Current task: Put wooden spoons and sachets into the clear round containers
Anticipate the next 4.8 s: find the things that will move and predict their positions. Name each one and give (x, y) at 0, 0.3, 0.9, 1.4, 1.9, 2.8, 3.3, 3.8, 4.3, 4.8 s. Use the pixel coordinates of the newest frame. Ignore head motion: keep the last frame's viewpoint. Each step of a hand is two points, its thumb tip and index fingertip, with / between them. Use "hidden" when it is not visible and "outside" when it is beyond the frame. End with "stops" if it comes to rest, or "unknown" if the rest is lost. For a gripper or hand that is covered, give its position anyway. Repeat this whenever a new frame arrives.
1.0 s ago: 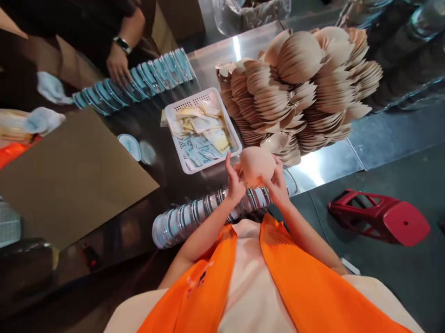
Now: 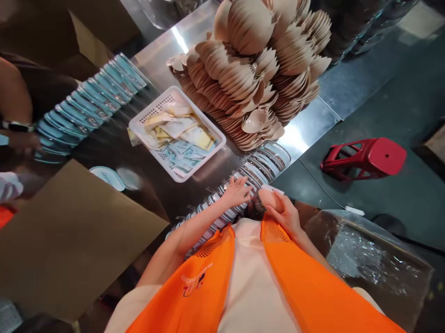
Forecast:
beige double-cup piece: (270, 199) (271, 198) (263, 196) (253, 193) hidden hidden hidden hidden hidden hidden
beige double-cup piece: (256, 120) (256, 120) (256, 120) (256, 120) (256, 120) (252, 173) (260, 165) (269, 204) (253, 205) hidden
small sachet: (273, 190) (272, 188) (263, 190) hidden hidden hidden hidden hidden hidden hidden
small yellow sachet: hidden hidden hidden hidden hidden (221, 151) (249, 165) (258, 211) hidden hidden
left hand: (248, 193)/(251, 189) (249, 193)/(251, 190) (252, 195)/(251, 194) (250, 193)/(252, 188) (253, 191)/(255, 174) (217, 149)/(215, 152) (250, 163)/(250, 159) (238, 203)/(240, 197) (240, 206)/(241, 202) (234, 198)/(235, 201)
right hand: (268, 206)/(272, 191) (268, 204)/(271, 189) (263, 203)/(260, 191) (256, 196)/(257, 194) (267, 150)/(261, 144) (267, 187)/(262, 187) (266, 162)/(266, 151) (270, 200)/(271, 188) (256, 214)/(255, 199) (236, 197)/(231, 189)

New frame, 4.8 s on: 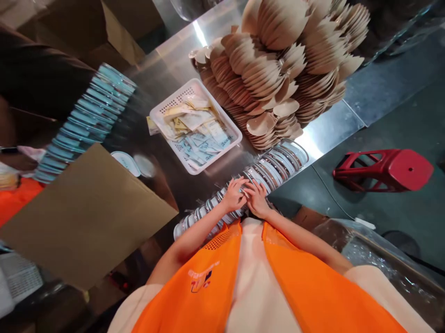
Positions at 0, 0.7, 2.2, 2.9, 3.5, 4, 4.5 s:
beige double-cup piece: (273, 117) (277, 119) (271, 212) (260, 212) hidden hidden hidden
small sachet: hidden (216, 142) (265, 219) (247, 213) hidden hidden hidden
left hand: (244, 197)/(244, 200) (223, 141)/(217, 139) (234, 213)/(240, 207) (239, 211)/(242, 207) (239, 211)/(240, 211) (234, 216)/(224, 195) (232, 216)/(225, 193)
right hand: (247, 196)/(242, 188) (269, 127)/(268, 129) (275, 204)/(265, 201) (261, 215)/(267, 199) (245, 206)/(246, 205) (272, 156)/(266, 154) (279, 65)/(274, 55)

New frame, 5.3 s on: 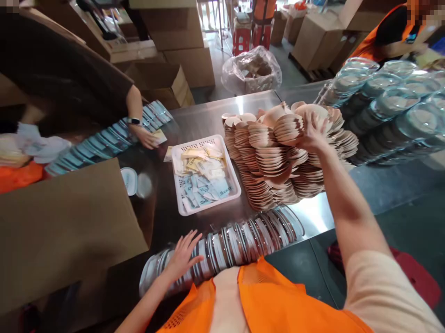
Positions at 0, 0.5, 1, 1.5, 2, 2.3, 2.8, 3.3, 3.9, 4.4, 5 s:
stack of beige double-cup pieces: (302, 123) (352, 112) (281, 186) (277, 183) (262, 190) stops
beige double-cup piece: hidden hidden hidden hidden (280, 189) (237, 236) (257, 234) (232, 264) (211, 303) hidden hidden
small sachet: hidden hidden hidden hidden (212, 189) (208, 190) (247, 219) (223, 253) (208, 284) hidden hidden
left hand: (201, 253)/(202, 235) (245, 217)/(243, 205) (259, 160)/(269, 171) (259, 204)/(253, 185) (222, 185)/(212, 188) (211, 193)/(210, 193) (238, 231)/(242, 226) (197, 274)/(199, 267) (197, 276)/(205, 276) (198, 274)/(201, 274) (205, 273)/(216, 257)
right hand: (292, 139)/(303, 116) (354, 112)/(367, 102) (270, 190)/(271, 179) (266, 199)/(266, 184) (274, 201)/(276, 190) (238, 267)/(236, 258) (257, 242)/(261, 228) (237, 264)/(236, 250) (207, 320)/(218, 294) (205, 270)/(206, 262) (249, 215)/(249, 202)

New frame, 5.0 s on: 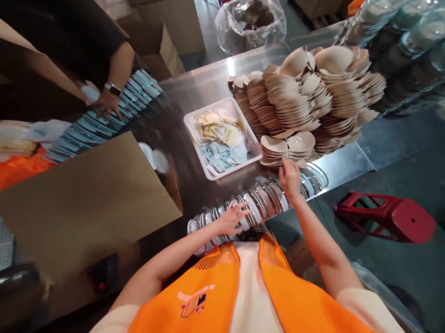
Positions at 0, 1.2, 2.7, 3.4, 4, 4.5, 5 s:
beige double-cup piece: (287, 142) (253, 210) hidden hidden hidden hidden hidden
beige double-cup piece: hidden (285, 145) (285, 145) (285, 145) (283, 175) (266, 208) (262, 212)
small yellow sachet: hidden (237, 152) (237, 152) (237, 152) (238, 154) (258, 192) (250, 206)
left hand: (244, 225)/(251, 212) (223, 161)/(222, 161) (220, 229)/(222, 233) (229, 222)/(230, 211) (233, 155)/(232, 158) (261, 189)/(261, 188) (251, 210)/(257, 197)
right hand: (279, 172)/(277, 161) (258, 238)/(263, 232) (224, 232)/(221, 216) (275, 169)/(273, 160) (286, 188)/(283, 182) (265, 228)/(266, 225) (264, 220)/(273, 198)

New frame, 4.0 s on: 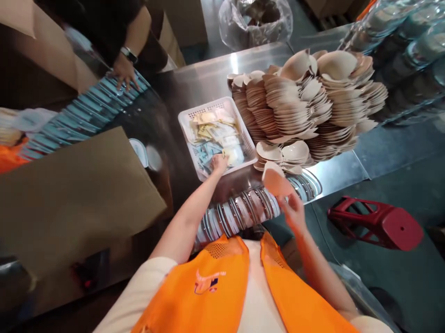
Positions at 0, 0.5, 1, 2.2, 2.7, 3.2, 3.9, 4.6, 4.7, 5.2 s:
row of clear round containers: (252, 207) (252, 207) (252, 207) (234, 220) (235, 222) (256, 209) (256, 209) (233, 218) (230, 220) (216, 224)
beige double-cup piece: (277, 181) (257, 213) (253, 218) hidden hidden hidden hidden hidden hidden hidden
beige double-cup piece: (282, 151) (282, 151) (282, 151) (282, 151) (282, 151) (276, 173) (265, 211) (222, 249) (213, 252) hidden
small yellow sachet: (233, 156) (249, 199) (240, 213) hidden hidden hidden hidden hidden hidden hidden
small sachet: hidden hidden hidden hidden hidden (224, 161) (260, 199) (223, 276) hidden hidden
left hand: (228, 156)/(226, 160) (253, 195)/(254, 193) (240, 217)/(248, 203) (199, 234)/(201, 235) (212, 216)/(214, 207) (232, 158)/(224, 154) (256, 193)/(259, 188) (187, 249)/(191, 225) (186, 248)/(193, 223) (181, 244)/(192, 218)
right hand: (279, 196)/(276, 189) (255, 235)/(256, 231) (253, 228)/(265, 204) (204, 236)/(201, 226) (261, 180)/(260, 172) unknown

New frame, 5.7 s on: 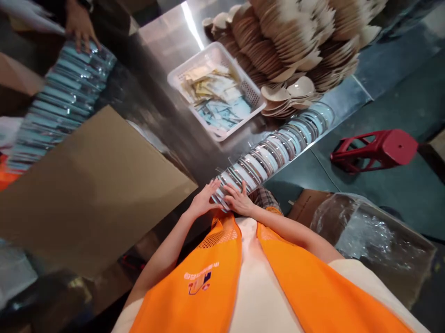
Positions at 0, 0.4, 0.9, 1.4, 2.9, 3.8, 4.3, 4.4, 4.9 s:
row of clear round containers: (271, 155) (272, 160) (293, 150) (306, 138) (298, 136) (285, 151) (285, 153) (283, 150) (291, 146)
left hand: (222, 206)/(221, 183) (218, 197)/(214, 182) (225, 195)/(215, 180) (311, 125)/(301, 119) (318, 146)/(306, 119) (317, 142)/(297, 121) (317, 142)/(301, 119) (318, 142)/(308, 119) (315, 142)/(296, 122)
right hand: (226, 203)/(223, 200) (297, 172)/(292, 170) (327, 139)/(324, 135) (323, 133)/(318, 130) unknown

